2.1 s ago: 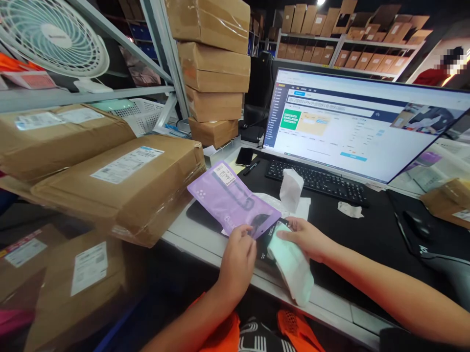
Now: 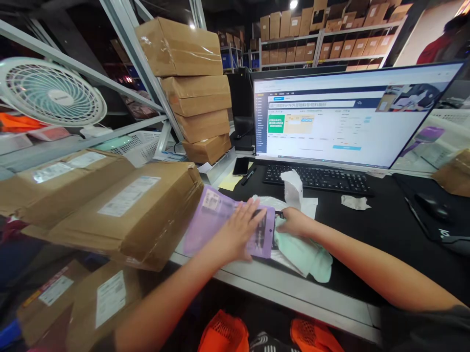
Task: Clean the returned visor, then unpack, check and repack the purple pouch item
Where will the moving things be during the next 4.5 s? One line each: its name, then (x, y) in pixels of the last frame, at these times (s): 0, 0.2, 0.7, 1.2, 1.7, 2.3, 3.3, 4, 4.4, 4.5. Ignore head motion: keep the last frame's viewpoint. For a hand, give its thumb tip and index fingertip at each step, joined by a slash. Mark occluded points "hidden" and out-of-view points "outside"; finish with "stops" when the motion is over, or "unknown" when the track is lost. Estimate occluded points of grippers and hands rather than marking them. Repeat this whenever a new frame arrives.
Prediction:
purple plastic pouch: (228, 224) (221, 222) (236, 214) (238, 219) (221, 212) (218, 212) (209, 209) (212, 209) (208, 208) (206, 207)
mint green fabric item: (303, 252) (302, 250) (310, 214) (312, 230) (291, 238) (281, 233) (286, 217) (284, 218) (276, 210) (276, 210)
left hand: (256, 261)/(268, 212) (253, 231)/(256, 201) (261, 184)/(255, 190) (268, 196)/(267, 200) (260, 247)/(270, 200) (260, 244)/(268, 197) (253, 246)/(253, 204) (243, 234)/(239, 237) (228, 232)/(234, 234) (228, 231)/(234, 232)
right hand: (278, 230)/(280, 226) (277, 229)/(278, 226) (294, 203)/(299, 201) (298, 214)/(289, 215) (277, 222)/(278, 206) (273, 233)/(265, 227) (250, 237)/(248, 230) (252, 230)/(246, 224) (244, 221)/(243, 220) (242, 222)/(244, 224)

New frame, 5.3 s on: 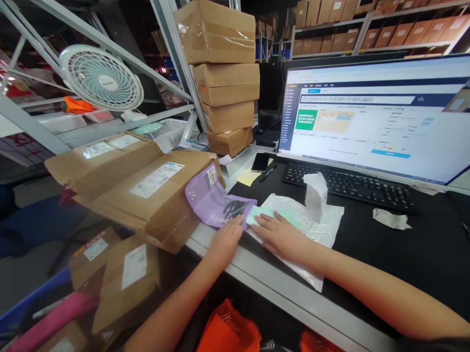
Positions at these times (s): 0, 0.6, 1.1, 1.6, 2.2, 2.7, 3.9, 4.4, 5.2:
purple plastic pouch: (217, 203) (219, 189) (243, 199) (252, 195) (257, 200) (257, 199) (254, 192) (261, 207) (273, 190)
mint green fabric item: (273, 217) (293, 216) (282, 205) (283, 190) (295, 194) (287, 180) (266, 158) (257, 182) hidden
left hand: (234, 230)/(244, 230) (243, 201)/(245, 205) (235, 182)/(234, 187) (241, 173)/(241, 180) (245, 179)/(247, 182) (248, 182)/(251, 185) (237, 179)/(239, 183) (236, 177)/(239, 181) (251, 179)/(253, 180)
right hand: (265, 242)/(251, 228) (261, 201)/(254, 199) (280, 216)/(277, 170) (290, 188)/(294, 162) (305, 176)/(301, 187) (297, 184)/(284, 172) (283, 164)/(273, 160) (251, 218)/(257, 197) (275, 184)/(274, 184)

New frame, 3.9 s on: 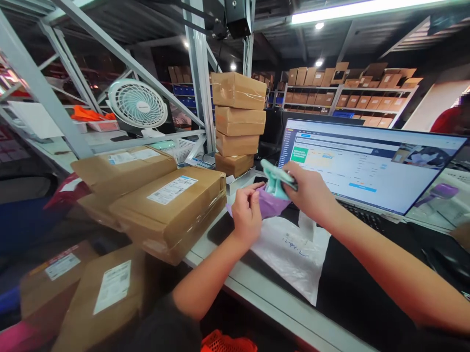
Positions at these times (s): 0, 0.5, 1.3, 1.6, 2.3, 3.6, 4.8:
purple plastic pouch: (267, 203) (270, 216) (277, 204) (274, 190) (281, 197) (256, 250) (253, 238)
mint green fabric item: (276, 179) (268, 197) hidden hidden (286, 198) (260, 247) (268, 240)
left hand: (255, 192)/(256, 195) (253, 191)/(254, 195) (267, 193)/(267, 194) (257, 171)/(258, 173) (263, 206)/(267, 206) (247, 267)/(255, 237) (254, 255)/(279, 242)
right hand: (289, 185)/(281, 181) (264, 224)/(266, 209) (280, 200)/(280, 200) (298, 191)/(297, 190) (310, 205)/(305, 206) (287, 298)/(269, 264) (301, 262)/(298, 251)

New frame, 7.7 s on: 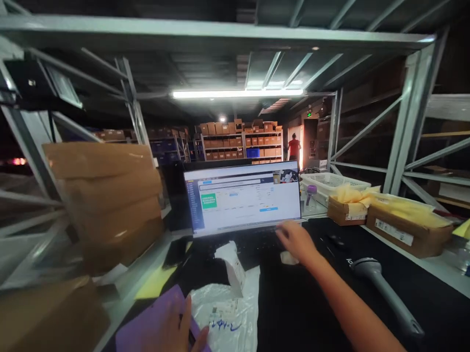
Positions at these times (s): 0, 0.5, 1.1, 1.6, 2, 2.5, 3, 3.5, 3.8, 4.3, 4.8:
purple plastic pouch: (153, 328) (164, 300) stops
large crumpled white paper: (232, 266) (232, 266) (232, 266) (232, 266) (232, 266) (232, 269) (266, 284) (262, 294) stops
left hand: (202, 325)/(189, 300) (212, 284)/(209, 264) (223, 270)/(222, 258) (221, 272)/(222, 260) (222, 273)/(223, 263) (227, 271)/(228, 262) (268, 300)/(270, 295) (239, 258)/(243, 259) (220, 252)/(224, 243) (227, 256)/(230, 250) (228, 254)/(215, 243)
right hand: (280, 231)/(277, 228) (327, 237)/(334, 231) (332, 240)/(333, 232) (332, 239)/(333, 233) (332, 239)/(333, 233) (331, 238)/(334, 230) (330, 230)/(338, 226) (242, 247)/(241, 240) (241, 253)/(242, 240) (246, 249)/(245, 246) (245, 249)/(244, 246)

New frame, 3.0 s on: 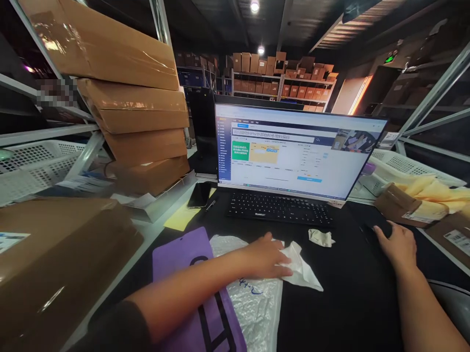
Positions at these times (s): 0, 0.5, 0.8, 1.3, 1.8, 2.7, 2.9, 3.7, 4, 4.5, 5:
large crumpled white paper: (300, 267) (295, 277) stops
left hand: (292, 276)/(291, 267) (263, 221)/(265, 222) (242, 208)/(247, 200) (248, 214)/(252, 208) (249, 211)/(237, 196) (249, 212)/(246, 203) (250, 214)/(248, 208) (252, 220)/(249, 209) (256, 221)/(250, 209) (249, 211)/(237, 196) (251, 213)/(241, 202)
right hand: (378, 224)/(388, 222) (267, 210)/(266, 202) (263, 214)/(266, 203) (269, 213)/(268, 209) (268, 212)/(267, 208) (268, 209)/(269, 202) (267, 208)/(270, 204) (283, 205)/(290, 198) (282, 205)/(289, 198) (270, 213)/(270, 206) (269, 214)/(268, 208)

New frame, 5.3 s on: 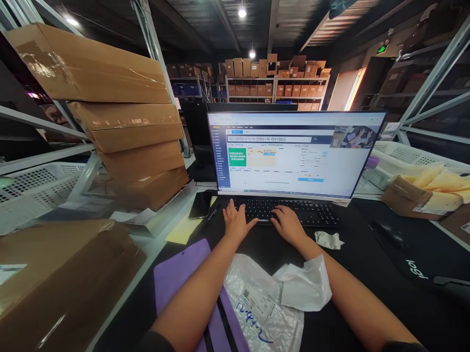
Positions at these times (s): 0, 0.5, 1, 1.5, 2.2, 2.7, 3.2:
left hand: (254, 219)/(243, 206) (247, 222)/(240, 212) (240, 220)/(244, 219) (242, 220)/(244, 215) (245, 220)/(244, 215) (255, 218)/(236, 203) (261, 215)/(248, 205)

